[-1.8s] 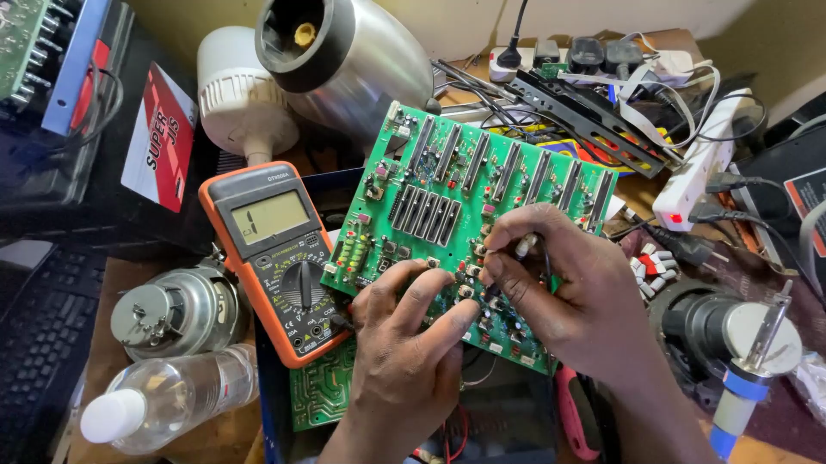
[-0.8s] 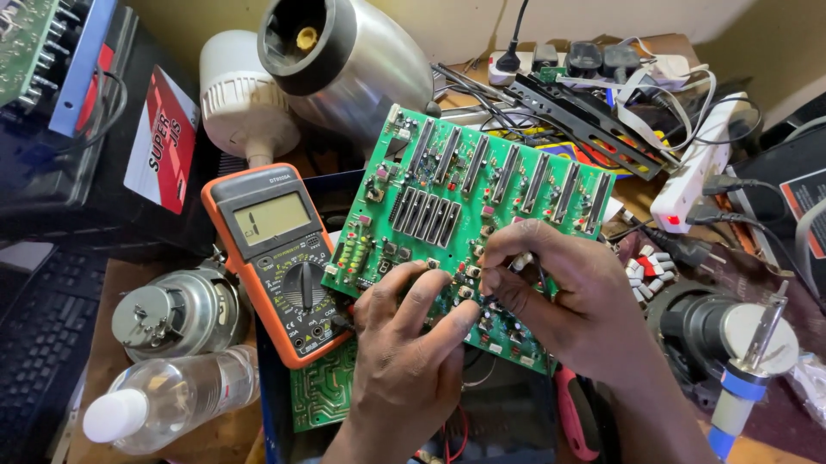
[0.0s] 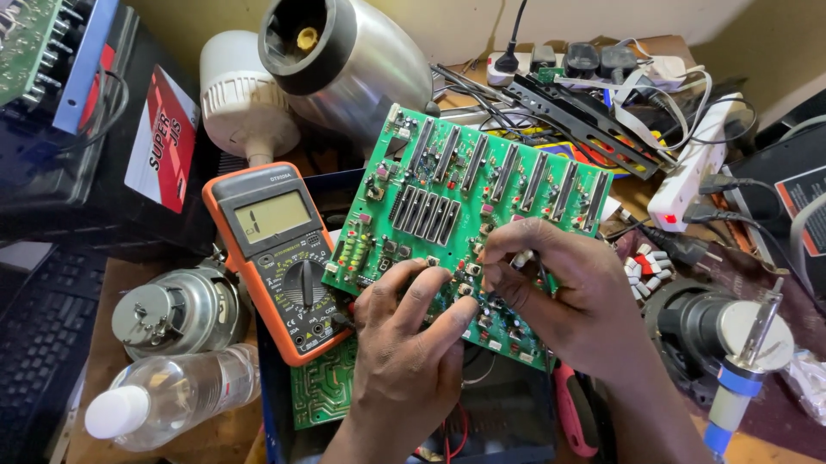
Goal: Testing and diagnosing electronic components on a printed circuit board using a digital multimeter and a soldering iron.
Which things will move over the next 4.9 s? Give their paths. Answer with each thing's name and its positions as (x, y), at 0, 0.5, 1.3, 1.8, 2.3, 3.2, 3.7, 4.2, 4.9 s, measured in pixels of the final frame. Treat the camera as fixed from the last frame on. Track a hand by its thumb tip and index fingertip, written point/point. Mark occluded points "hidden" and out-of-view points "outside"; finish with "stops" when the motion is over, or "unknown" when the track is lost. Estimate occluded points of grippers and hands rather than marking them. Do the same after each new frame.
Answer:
metal tweezers with black grip: (519, 262) (521, 260) (520, 258) (519, 260) (518, 258) (546, 239) (543, 248) (557, 248) (555, 249)
left hand: (444, 329)/(470, 311) (444, 330)/(470, 310) (443, 329)/(469, 312) (444, 329)/(469, 309) (446, 328)/(472, 311) (476, 317)/(480, 308) (462, 320)/(474, 313) (478, 317)/(488, 301) (471, 319)/(485, 315)
right hand: (491, 267)/(488, 270) (492, 264)/(491, 269) (492, 263)/(489, 261) (490, 262)/(487, 266) (490, 263)/(487, 267) (526, 230)/(529, 216) (511, 244)/(516, 231) (534, 240)/(539, 229) (527, 241)/(533, 229)

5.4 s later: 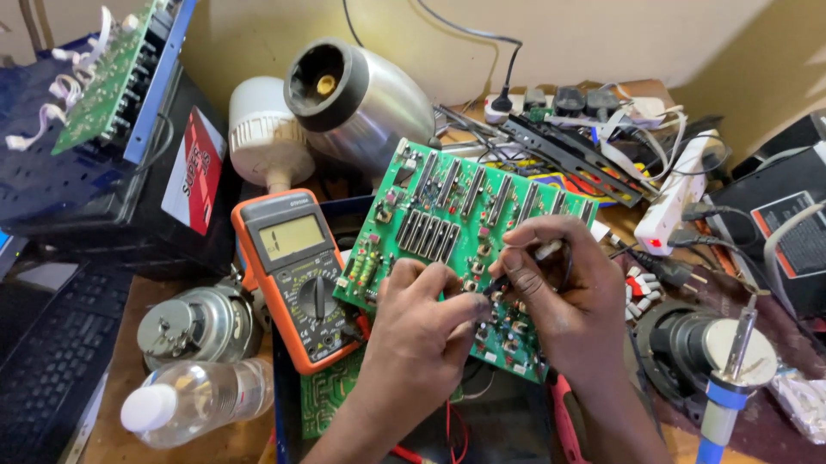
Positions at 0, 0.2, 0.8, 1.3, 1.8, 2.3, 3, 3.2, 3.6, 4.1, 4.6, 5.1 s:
metal tweezers with black grip: (533, 258) (532, 258) (592, 284) (547, 334) (571, 332) (558, 328) (516, 296) (516, 296) (518, 295) (522, 294) (519, 286) (511, 282)
left hand: (471, 324)/(486, 318) (472, 321)/(485, 309) (465, 322)/(483, 300) (451, 329)/(470, 311) (450, 324)/(466, 313) (454, 326)/(461, 312) (456, 325)/(449, 314) stops
right hand: (507, 253)/(513, 244) (513, 251)/(515, 244) (570, 272)/(589, 260) (529, 336)/(540, 319) (562, 323)/(561, 307) (526, 331)/(541, 309) (501, 303)/(510, 280) (502, 303)/(510, 278) (504, 301)/(511, 278) (503, 303)/(507, 278) (503, 291)/(510, 265) (494, 290)/(497, 267)

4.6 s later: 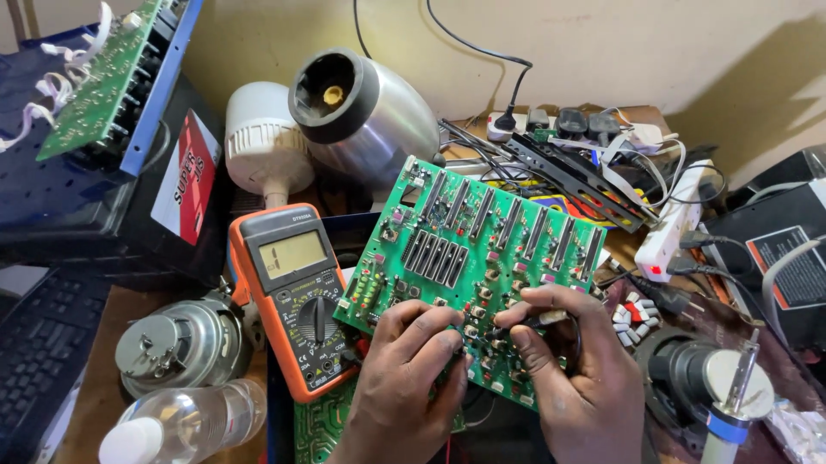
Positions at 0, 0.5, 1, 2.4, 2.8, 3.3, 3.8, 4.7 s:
metal tweezers with black grip: (537, 321) (527, 315) (539, 317) (555, 380) (547, 373) (552, 388) (551, 399) (562, 396)
left hand: (470, 357)/(461, 347) (469, 356)/(463, 345) (467, 355)/(461, 348) (463, 369)/(479, 353) (460, 365)/(479, 351) (459, 363)/(481, 349) (458, 366)/(480, 344) (464, 358)/(486, 344)
right hand: (520, 325)/(528, 298) (509, 322)/(512, 299) (525, 322)/(531, 294) (528, 376)/(528, 361) (522, 368)/(524, 359) (528, 379)/(521, 370) (529, 379)/(518, 380) (536, 378)/(530, 373)

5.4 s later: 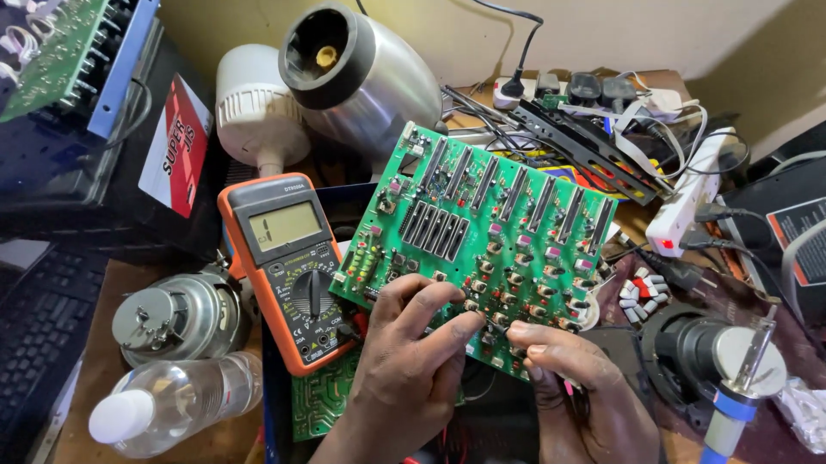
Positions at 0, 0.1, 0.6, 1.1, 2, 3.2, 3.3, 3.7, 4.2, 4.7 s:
metal tweezers with black grip: (555, 374) (554, 372) (553, 371) (552, 369) (549, 363) (591, 383) (600, 389) (610, 395) (596, 400) (600, 395)
left hand: (461, 334)/(479, 318) (461, 336)/(479, 319) (457, 338)/(477, 319) (455, 337)/(477, 320) (455, 336)/(476, 319) (467, 345)/(483, 323) (473, 338)/(489, 315) (485, 323)/(483, 320) (453, 326)/(477, 322) (484, 333)/(486, 317)
right hand: (532, 354)/(529, 352) (536, 356)/(529, 353) (531, 350)/(527, 350) (535, 351)/(532, 348) (534, 349)/(537, 348) (581, 377)/(585, 374) (590, 385)/(593, 378) (600, 386)/(600, 386) (578, 389)/(583, 386) (579, 382)/(584, 378)

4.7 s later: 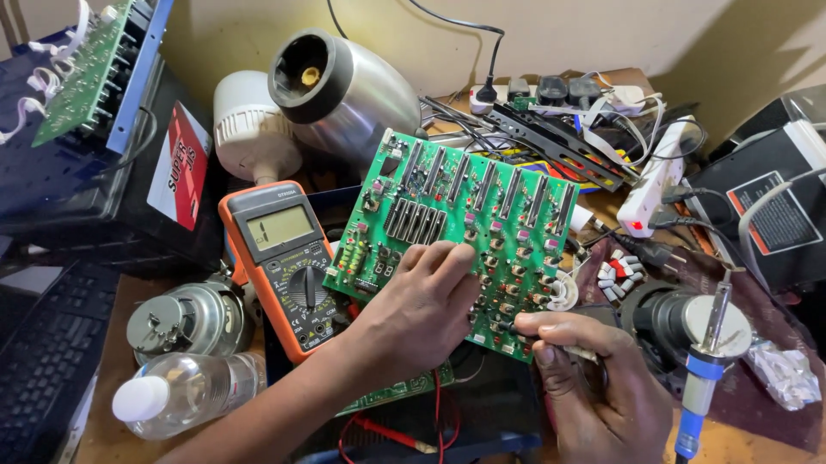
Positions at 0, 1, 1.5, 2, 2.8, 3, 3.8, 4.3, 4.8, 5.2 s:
metal tweezers with black grip: (560, 347) (551, 335) (552, 335) (555, 338) (566, 326) (513, 313) (468, 316) (495, 299) (487, 321) (480, 323)
left hand: (467, 311)/(467, 296) (469, 292)/(464, 295) (462, 303)/(452, 309) (467, 313)/(467, 298) (456, 308)/(463, 297) (430, 314)/(437, 304) (427, 316)/(437, 297) (424, 312)/(435, 296) (424, 317)/(435, 296) (430, 321)/(438, 297)
right hand: (542, 337)/(547, 334) (529, 332)/(537, 325) (531, 333)/(535, 324) (529, 333)/(535, 326) (553, 321)/(560, 305) (494, 311)/(491, 296) (466, 314)/(477, 310) (488, 301)/(481, 284) (498, 333)/(467, 310) (478, 319)/(474, 315)

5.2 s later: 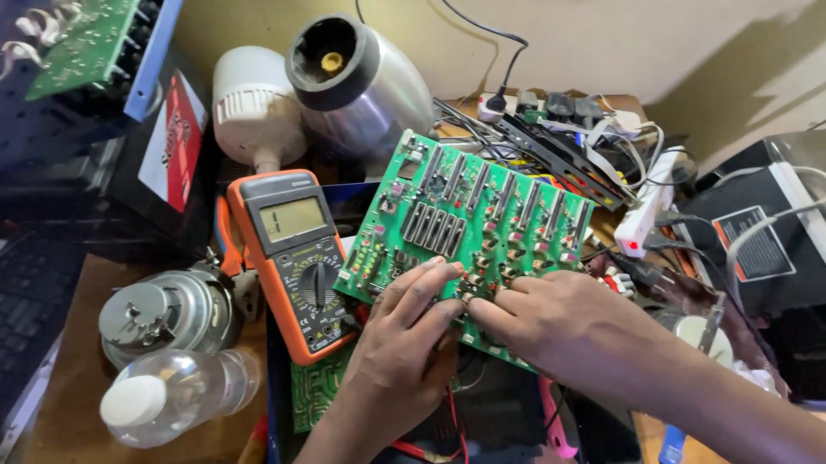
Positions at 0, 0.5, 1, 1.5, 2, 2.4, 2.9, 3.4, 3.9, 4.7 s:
metal tweezers with black grip: (499, 333) (492, 336) (587, 382) (557, 368) (554, 362) (555, 362) (555, 362) (555, 361) (555, 360) (607, 355)
left hand: (456, 330)/(465, 306) (461, 333)/(471, 310) (477, 337)/(483, 324) (489, 319)/(479, 319) (488, 319)/(484, 319) (487, 320)/(500, 299) (486, 317)/(495, 310) (501, 309)/(490, 312) (501, 307)/(494, 312) (481, 320)/(491, 310)
right hand: (497, 329)/(492, 325) (492, 323)/(516, 332) (549, 362)/(539, 346) (530, 366)/(524, 351) (532, 366)/(524, 351) (531, 364)/(523, 349) (532, 359)/(523, 349) (532, 359)/(524, 351) (533, 364)/(525, 350) (631, 321)/(601, 315)

